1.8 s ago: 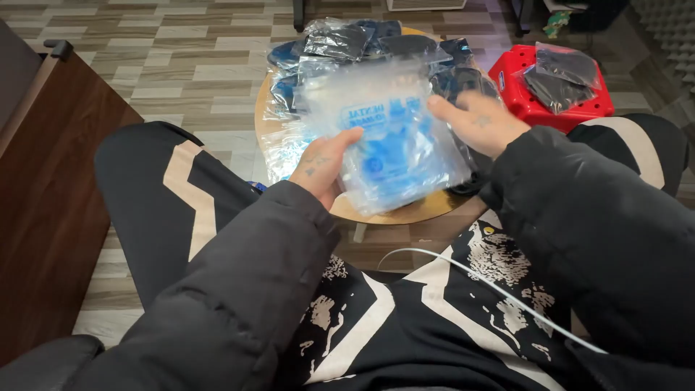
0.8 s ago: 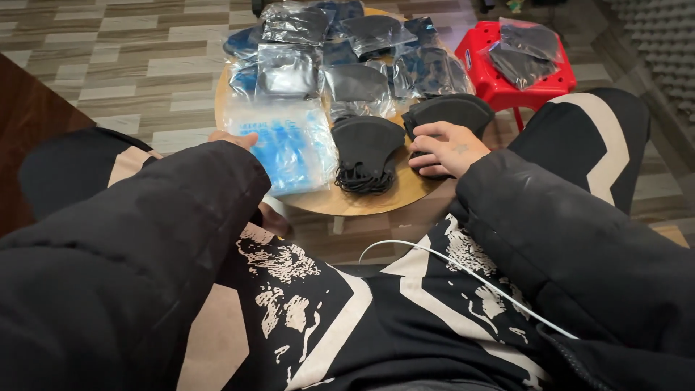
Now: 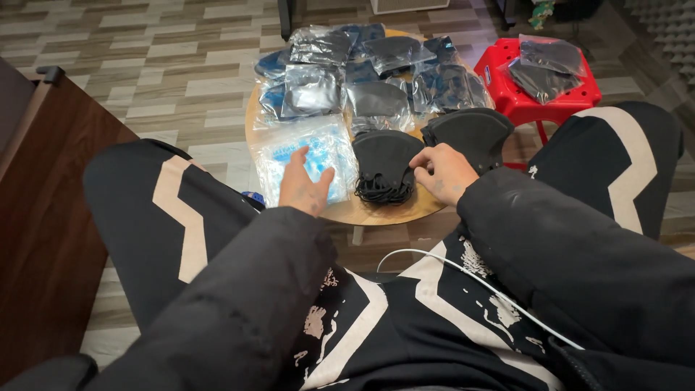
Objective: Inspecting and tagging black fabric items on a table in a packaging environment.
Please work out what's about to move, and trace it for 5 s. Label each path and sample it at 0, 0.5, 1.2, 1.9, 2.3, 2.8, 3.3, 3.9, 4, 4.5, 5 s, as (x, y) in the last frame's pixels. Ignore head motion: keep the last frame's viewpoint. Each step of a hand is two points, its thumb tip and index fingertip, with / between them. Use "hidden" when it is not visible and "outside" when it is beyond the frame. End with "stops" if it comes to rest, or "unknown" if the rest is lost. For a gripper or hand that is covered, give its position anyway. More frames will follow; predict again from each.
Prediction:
black fabric mask: (387, 153) (387, 153) (387, 154) (400, 134) (356, 179) (349, 187) (349, 189) (340, 182) hidden hidden hidden
black fabric mask: hidden hidden hidden hidden (384, 148) (384, 148) (392, 155) (396, 176) (368, 184) (367, 186) (373, 176)
left hand: (332, 172)/(304, 151) (338, 185)/(328, 172) (340, 187)/(334, 177) (348, 155)/(335, 154) (347, 161)/(345, 165) (332, 171)/(325, 174) (334, 172)/(326, 175) (329, 165)/(316, 169) (337, 165)/(325, 169) (343, 139)/(349, 162) (326, 145)/(341, 137)
right hand: (419, 171)/(412, 166) (408, 176)/(404, 165) (420, 160)/(422, 147) (438, 131)/(436, 123) (391, 162)/(387, 160) (403, 181)/(401, 169) (422, 153)/(425, 138) (408, 154)/(403, 149) (391, 167)/(386, 159) (387, 171)/(390, 165) (391, 157)/(385, 168)

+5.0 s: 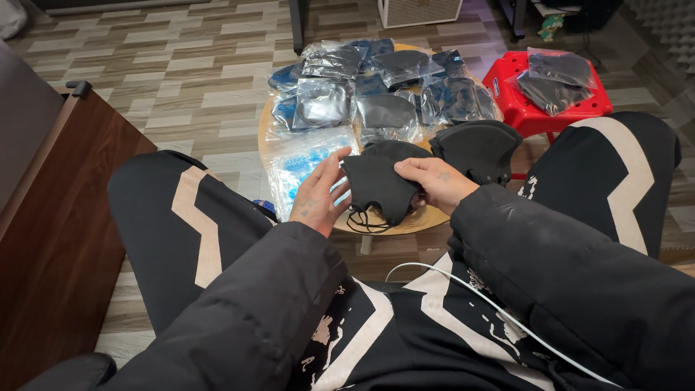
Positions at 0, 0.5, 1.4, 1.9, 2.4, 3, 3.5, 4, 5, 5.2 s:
black fabric mask: (380, 186) (379, 190) (355, 194) (355, 195) (356, 195) (343, 183) hidden hidden hidden hidden
black fabric mask: (394, 148) (394, 148) (394, 148) (394, 148) (395, 166) (387, 191) (372, 193) (375, 191) (346, 190) (350, 192)
left hand: (334, 156)/(349, 148) (339, 154)/(352, 154) (345, 176)/(333, 184) (345, 179)/(336, 187) (346, 178)/(337, 187) (342, 174)/(333, 181) (365, 168)/(359, 176) (357, 159)/(357, 171) (332, 176)/(323, 184) (337, 177)/(325, 184)
right hand: (398, 167)/(392, 178) (393, 169)/(387, 181) (402, 192)/(402, 184) (405, 183)/(410, 179) (431, 159)/(432, 147) (404, 169)/(400, 164) (388, 175)/(390, 173) (392, 167)/(388, 177) (403, 182)/(404, 182) (407, 189)/(408, 183)

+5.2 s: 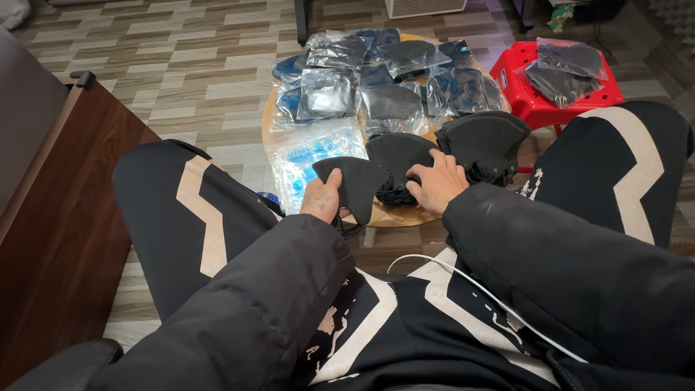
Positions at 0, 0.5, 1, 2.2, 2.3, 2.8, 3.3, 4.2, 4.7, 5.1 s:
black fabric mask: (396, 153) (396, 153) (415, 150) (381, 183) (382, 181) (384, 179) (362, 182) (356, 186) stops
left hand: (341, 169)/(329, 177) (345, 170)/(332, 178) (333, 165)/(323, 173) (364, 155)/(360, 167) (359, 148)/(371, 147) (344, 149)/(358, 143) (344, 170)/(338, 180) (342, 174)/(325, 182) (349, 174)/(330, 182) (345, 175)/(330, 182)
right hand: (412, 182)/(413, 176) (415, 173)/(422, 168) (447, 135)/(445, 129) (394, 161)/(391, 171) (398, 159)/(395, 171) (397, 157)/(391, 175) (401, 158)/(396, 166) (408, 177)/(411, 177) (410, 171)/(414, 168) (427, 161)/(430, 163)

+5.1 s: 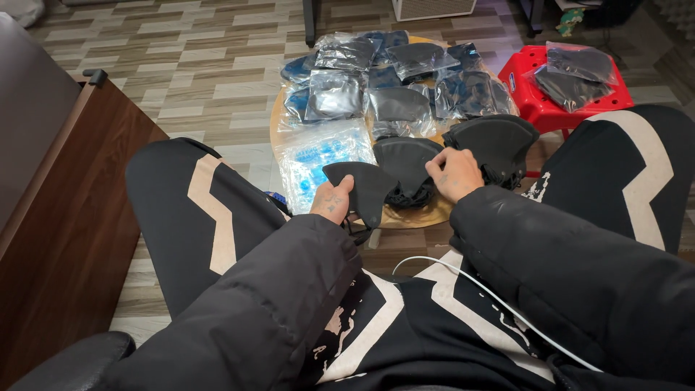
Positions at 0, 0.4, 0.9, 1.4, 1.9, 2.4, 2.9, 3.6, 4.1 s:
black fabric mask: (407, 159) (434, 138) (397, 174) (403, 174) (406, 177) (410, 163) (392, 176) (360, 184) (364, 184)
left hand: (351, 176)/(336, 183) (333, 173)/(320, 180) (380, 163)/(369, 168) (360, 132)/(376, 161) (382, 158)/(382, 165) (360, 147)/(374, 143) (390, 169)/(386, 179) (343, 179)/(331, 185) (343, 181)/(330, 187)
right hand: (433, 163)/(436, 166) (463, 138)/(459, 131) (420, 174)/(419, 169) (419, 175)/(416, 180) (414, 167)/(408, 182) (414, 162)/(410, 179) (403, 168)/(400, 178) (408, 192)/(415, 168) (414, 186)/(418, 178)

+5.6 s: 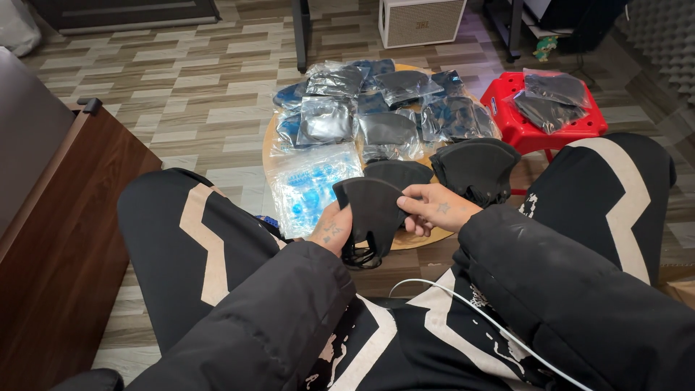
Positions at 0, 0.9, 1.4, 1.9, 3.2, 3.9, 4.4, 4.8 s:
black fabric mask: (374, 207) (384, 200) (385, 198) (364, 211) (360, 213) (340, 197) hidden hidden
black fabric mask: (397, 171) (397, 171) (397, 171) (397, 171) (397, 171) (407, 193) (377, 209) (381, 211)
left hand: (371, 185)/(376, 195) (344, 172)/(361, 169) (347, 168)/(362, 164) (348, 198)/(343, 210) (344, 204)/(331, 211) (327, 187)/(318, 197) (368, 189)/(365, 191) (368, 162)/(370, 187)
right hand: (398, 202)/(398, 201) (400, 185)/(394, 202) (400, 182)/(391, 197) (399, 193)/(395, 198) (407, 199)/(410, 199) (435, 177)/(428, 173) (406, 200)/(407, 192) (407, 199)/(405, 201)

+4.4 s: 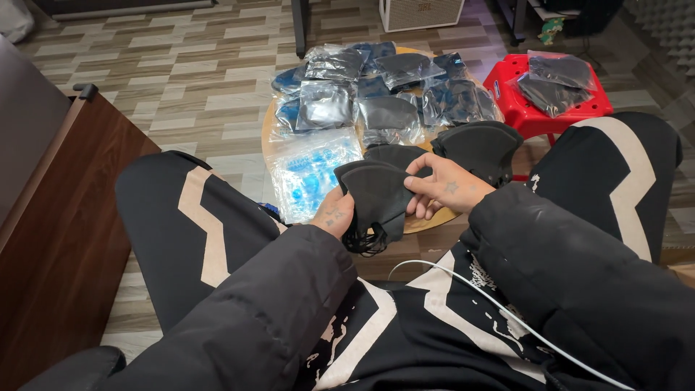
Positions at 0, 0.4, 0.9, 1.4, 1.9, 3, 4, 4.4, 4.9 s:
black fabric mask: (376, 193) (380, 194) (385, 182) (384, 183) (359, 191) (364, 196) (352, 185) (342, 171) hidden
black fabric mask: (393, 153) (393, 153) (393, 153) (393, 153) (393, 153) (393, 153) (403, 155) (372, 204) (380, 196)
left hand: (367, 174)/(365, 177) (366, 144)/(369, 171) (340, 153)/(358, 145) (357, 152)/(365, 169) (330, 187)/(324, 192) (348, 187)/(336, 191) (333, 183)/(322, 188) (346, 175)/(337, 174) (376, 176)/(371, 180)
right hand: (406, 184)/(407, 177) (407, 184)/(405, 186) (402, 168)/(398, 186) (399, 162)/(396, 179) (401, 188)/(405, 174) (405, 189)/(410, 184) (435, 147)/(433, 131) (391, 185)/(381, 178) (400, 186)/(405, 183)

